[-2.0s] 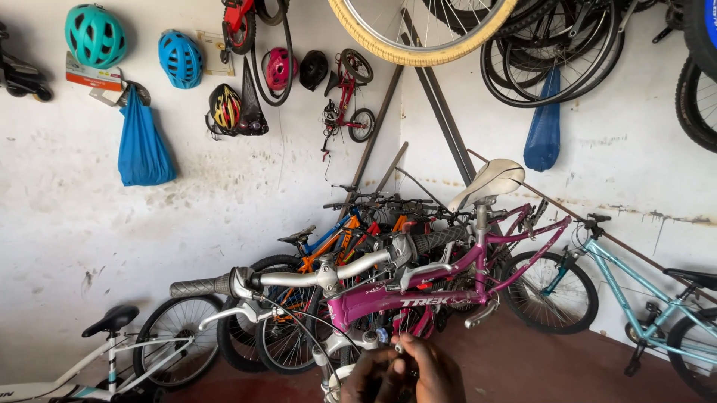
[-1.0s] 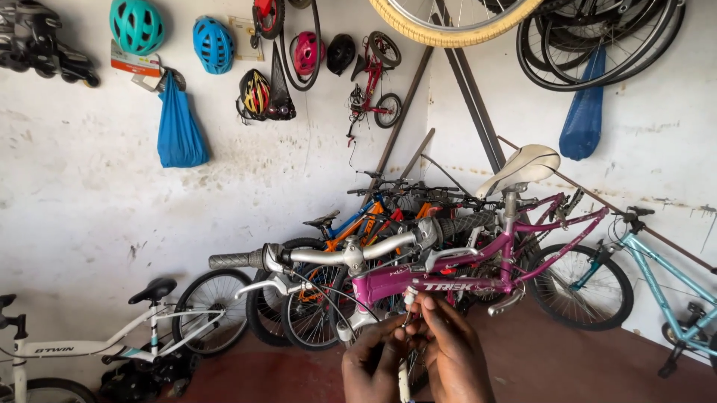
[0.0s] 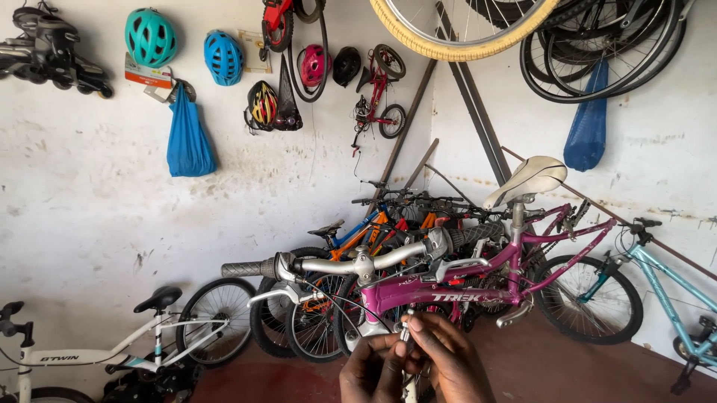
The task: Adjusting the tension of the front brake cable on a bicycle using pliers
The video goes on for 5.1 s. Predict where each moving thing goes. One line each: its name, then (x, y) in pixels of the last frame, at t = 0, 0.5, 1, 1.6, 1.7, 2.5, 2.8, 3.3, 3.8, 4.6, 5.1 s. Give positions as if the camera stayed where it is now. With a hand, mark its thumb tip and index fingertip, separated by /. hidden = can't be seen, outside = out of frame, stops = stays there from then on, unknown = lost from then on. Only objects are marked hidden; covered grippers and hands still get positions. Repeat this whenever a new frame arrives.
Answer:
black brake cable with silver barrel adjuster: (404, 331) (398, 332) (389, 329) (378, 326) (380, 327) (383, 317) (376, 322) (386, 335) (396, 331) (420, 336) (422, 350)
left hand: (402, 345)/(402, 337) (402, 343)/(398, 335) (391, 336)/(389, 336) (380, 341)/(382, 328) (381, 343)/(386, 332) (385, 330)/(391, 325) (378, 341)/(387, 346) (390, 355)/(396, 354) (396, 343)/(415, 357) (420, 352)/(423, 350) (424, 364)/(427, 358)
right hand: (413, 320)/(402, 320) (408, 324)/(397, 318) (392, 330)/(388, 321) (382, 326)/(384, 336) (385, 327)/(385, 332) (384, 327)/(383, 315) (374, 326)/(384, 336) (382, 339)/(386, 345) (417, 332)/(401, 316) (417, 347)/(409, 331) (429, 353)/(407, 342)

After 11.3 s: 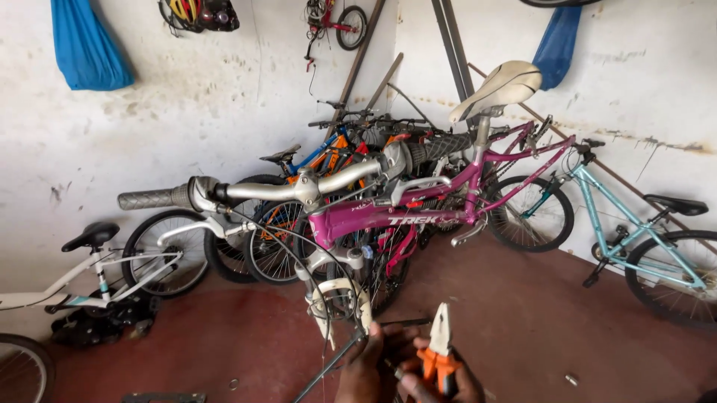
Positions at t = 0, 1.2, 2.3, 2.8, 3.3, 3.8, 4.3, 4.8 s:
black brake cable with silver barrel adjuster: (394, 371) (381, 317) (387, 343) (386, 346) (409, 361) (394, 352) (390, 344) (389, 330)
orange-handled pliers: (438, 356) (420, 341) (426, 362) (420, 380) (447, 369) (424, 388) (423, 379) (415, 368)
left hand: (377, 324)/(399, 330) (387, 331)/(387, 342) (392, 352)/(392, 380) (374, 382)/(389, 375) (416, 362)/(425, 388) (382, 381)/(398, 386) (394, 360)/(392, 339) (392, 342)/(384, 341)
right hand: (407, 376)/(420, 342) (435, 369)/(411, 316) (427, 381)/(409, 332) outside/(425, 377) (460, 394)/(435, 347) outside/(427, 380) outside/(403, 368) (397, 392)/outside

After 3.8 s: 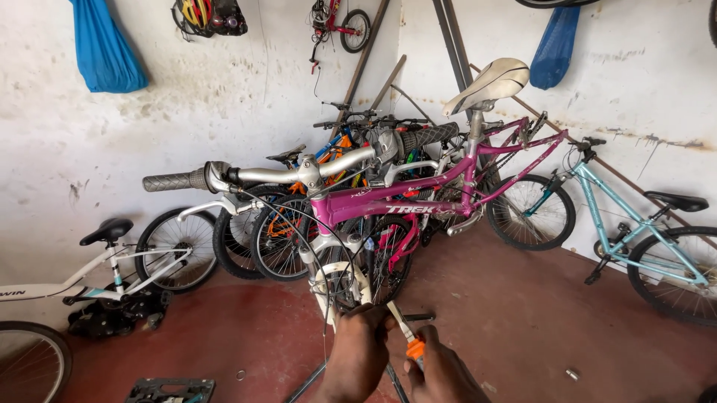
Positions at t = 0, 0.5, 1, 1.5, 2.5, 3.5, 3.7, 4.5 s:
black brake cable with silver barrel adjuster: (387, 311) (382, 300) (379, 285) (378, 281) (369, 262) (377, 288) (377, 288) (383, 278)
orange-handled pliers: (413, 345) (410, 331) (401, 318) (398, 311) (413, 286) (410, 282) (410, 281) (402, 309)
left hand: (375, 332)/(388, 335) (383, 308)/(382, 293) (381, 291)/(375, 293) (373, 273)/(384, 305) (364, 266)/(371, 275) (372, 291)/(379, 297) (373, 286)/(377, 304) (386, 283)/(390, 281)
right hand: (410, 365)/(416, 338) (399, 351)/(393, 324) (386, 337)/(394, 348) (390, 328)/(385, 317) (394, 283)/(395, 275) (384, 287)/(391, 267) (385, 284)/(390, 266) (392, 328)/(389, 314)

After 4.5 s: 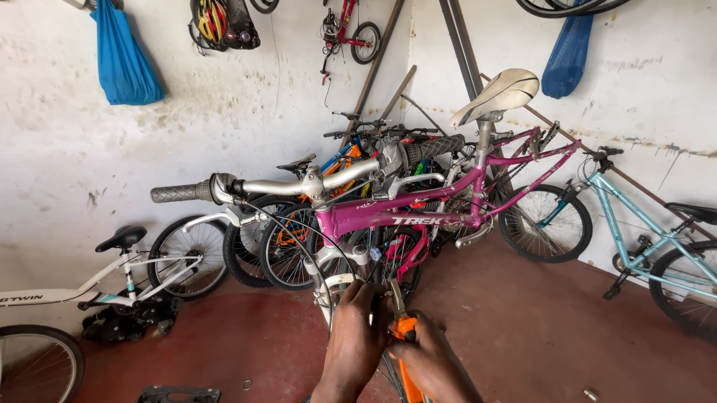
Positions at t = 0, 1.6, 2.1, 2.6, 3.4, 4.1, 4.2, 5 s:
orange-handled pliers: (403, 326) hidden hidden outside outside outside outside outside
left hand: (386, 299)/(390, 297) outside unknown

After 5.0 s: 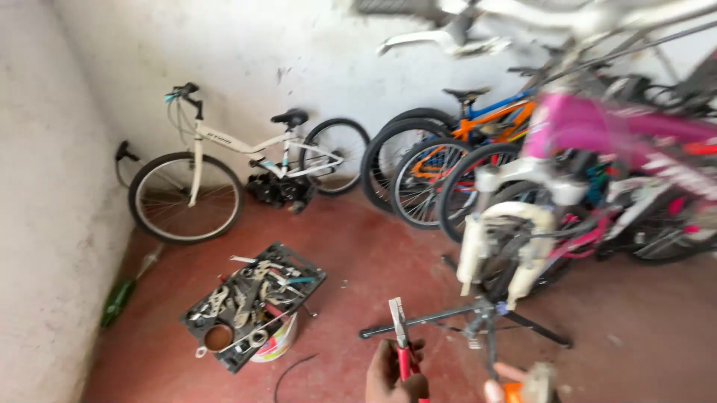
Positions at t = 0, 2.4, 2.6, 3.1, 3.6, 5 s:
black brake cable with silver barrel adjuster: hidden (523, 336) (592, 316) (593, 309) (597, 302) (626, 315)
orange-handled pliers: (527, 391) (570, 362) (651, 344) (656, 337) (686, 331) outside
red-handled pliers: (403, 350) (477, 350) (514, 337) (554, 329) (538, 325) (554, 314)
left hand: (412, 386)/(413, 363) (492, 394)/(499, 368) (512, 385)/(530, 355) (546, 318)/(558, 322) (535, 366)/(545, 350) (562, 349)/(577, 312)
right hand: (504, 375)/(493, 382) (561, 329)/(555, 323) (648, 309)/(640, 303) (618, 323)/(632, 307) (647, 315)/(653, 295) (662, 337)/(661, 325)

